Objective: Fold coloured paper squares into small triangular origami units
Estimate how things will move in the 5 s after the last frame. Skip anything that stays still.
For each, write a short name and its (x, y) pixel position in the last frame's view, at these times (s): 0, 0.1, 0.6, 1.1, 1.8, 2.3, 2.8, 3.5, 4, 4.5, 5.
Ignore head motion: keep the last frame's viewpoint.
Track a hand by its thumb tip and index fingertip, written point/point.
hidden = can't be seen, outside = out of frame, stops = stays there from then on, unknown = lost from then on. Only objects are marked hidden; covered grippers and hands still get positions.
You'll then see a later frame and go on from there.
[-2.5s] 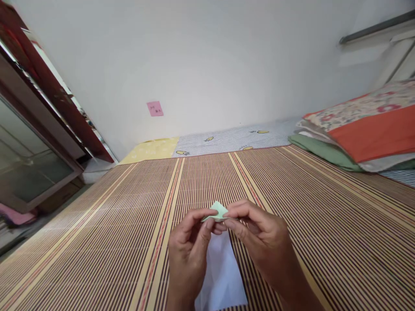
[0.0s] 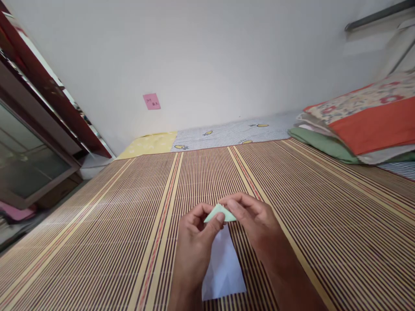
folded light green origami paper: (220, 213) (216, 211) (217, 209) (222, 222) (215, 206) (218, 210) (225, 209) (222, 213) stops
left hand: (224, 211)/(222, 221) (219, 209)/(217, 218) (217, 206)/(217, 217) (219, 212)/(216, 229) (210, 204)/(208, 215) (215, 204)/(214, 214) (218, 203)/(222, 207) (220, 202)/(225, 218) (221, 203)/(221, 201) (220, 204)/(222, 202) (217, 204)/(223, 207)
right hand: (229, 200)/(224, 211) (226, 203)/(225, 213) (221, 212)/(223, 224) (225, 207)/(233, 225) (216, 220)/(221, 232) (226, 211)/(228, 220) (231, 209)/(226, 215) (230, 206)/(219, 210) (229, 204)/(222, 208) (225, 206)/(223, 206) (228, 206)/(219, 209)

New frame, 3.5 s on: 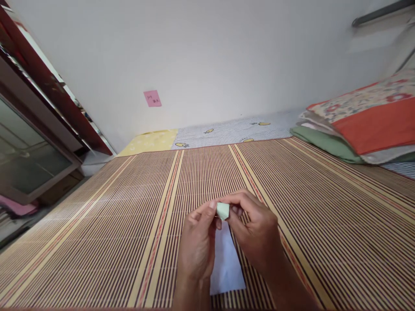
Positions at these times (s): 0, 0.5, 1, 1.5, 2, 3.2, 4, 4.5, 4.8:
folded light green origami paper: (222, 211) (223, 209) (221, 208) (221, 211) (223, 215) (210, 206) (213, 208) (216, 210) (220, 210)
left hand: (220, 200)/(225, 215) (221, 201)/(222, 199) (220, 201)/(222, 199) (217, 202)/(223, 205) (221, 203)/(226, 210) (210, 199)/(206, 207) (214, 202)/(208, 208) (215, 203)/(213, 210) (219, 203)/(217, 204)
right hand: (230, 204)/(219, 207) (230, 202)/(222, 206) (225, 203)/(223, 204) (228, 203)/(219, 206) (228, 205)/(220, 208) (219, 216)/(218, 222) (220, 213)/(223, 223) (220, 211)/(225, 222) (220, 205)/(222, 213)

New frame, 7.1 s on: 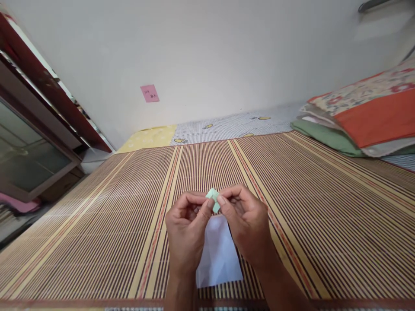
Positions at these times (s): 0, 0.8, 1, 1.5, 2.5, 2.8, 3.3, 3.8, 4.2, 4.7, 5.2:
folded light green origami paper: (213, 200) (214, 201) (216, 206) (220, 207) (222, 198) (224, 199) (216, 196) (219, 199) (218, 195) stops
left hand: (212, 199)/(209, 205) (213, 198)/(202, 189) (218, 203)/(213, 200) (218, 202)/(214, 205) (220, 200)/(217, 207) (224, 203)/(218, 194) (210, 196)/(209, 196) (217, 200)/(221, 198) (217, 201)/(219, 197) (216, 201)/(217, 197) (214, 199)/(213, 197)
right hand: (219, 197)/(221, 201) (221, 198)/(221, 200) (220, 202)/(222, 205) (223, 198)/(221, 199) (222, 200)/(223, 204) (228, 199)/(228, 207) (223, 200)/(217, 201) (229, 199)/(222, 201) (229, 200)/(223, 201) (227, 198)/(224, 205) (225, 199)/(223, 206)

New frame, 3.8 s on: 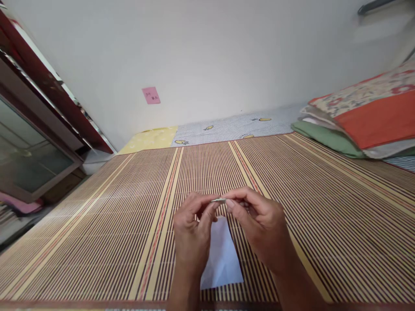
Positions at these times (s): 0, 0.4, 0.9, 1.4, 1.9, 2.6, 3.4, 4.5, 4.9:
left hand: (217, 202)/(221, 199) (217, 202)/(219, 198) (217, 202)/(218, 198) (214, 200)/(213, 199) (216, 199)/(206, 196) (217, 199)/(216, 203) (221, 205)/(222, 203) (218, 203)/(217, 210) (212, 196)/(217, 201)
right hand: (229, 200)/(222, 203) (229, 201)/(223, 202) (228, 200)/(225, 206) (225, 201)/(223, 207) (223, 199)/(224, 204) (221, 199)/(221, 207) (226, 200)/(227, 209) (220, 202)/(223, 218) (224, 198)/(226, 211)

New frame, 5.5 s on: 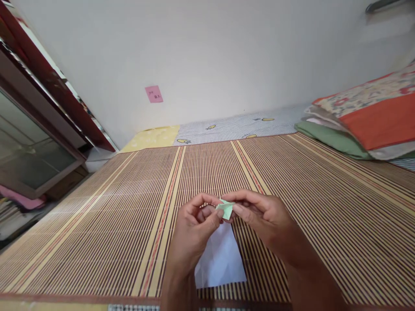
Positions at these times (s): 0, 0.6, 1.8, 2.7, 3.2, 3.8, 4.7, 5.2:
folded light green origami paper: (225, 209) (230, 211) (227, 205) (232, 200) (235, 201) (237, 201) (236, 201) (251, 230)
left hand: (228, 209)/(224, 207) (231, 206)/(235, 215) (229, 202)/(229, 209) (230, 204)/(238, 204) (232, 204)/(236, 203) (235, 206)/(245, 205) (228, 200)/(235, 197) (243, 225)/(258, 227)
right hand: (231, 205)/(221, 201) (235, 199)/(234, 209) (239, 198)/(237, 200) (245, 198)/(242, 199) (251, 193)/(248, 199) (248, 200)/(240, 205) (243, 196)/(244, 204) (243, 213)/(243, 220)

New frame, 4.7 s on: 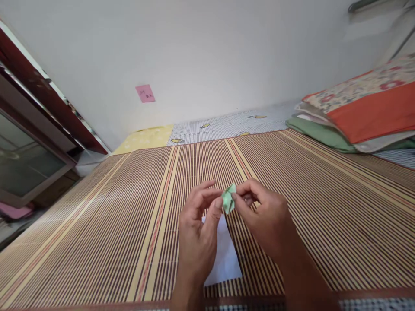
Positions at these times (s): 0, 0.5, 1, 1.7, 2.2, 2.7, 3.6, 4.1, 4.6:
folded light green origami paper: (228, 199) (243, 227) (228, 208) (231, 213) (223, 212) (223, 209) (219, 203) (222, 203) (223, 201)
left hand: (220, 198)/(226, 195) (236, 223)/(249, 223) (222, 204)/(228, 206) (227, 208)/(233, 215) (227, 209)/(233, 217) (223, 205)/(229, 218) (217, 204)/(226, 212) (218, 203)/(228, 211) (218, 202)/(224, 209)
right hand: (235, 194)/(236, 201) (235, 210)/(235, 217) (235, 199)/(237, 205) (235, 206)/(238, 216) (230, 204)/(229, 211) (233, 199)/(231, 205) (234, 198)/(226, 205) (232, 197)/(230, 203) (235, 198)/(227, 199)

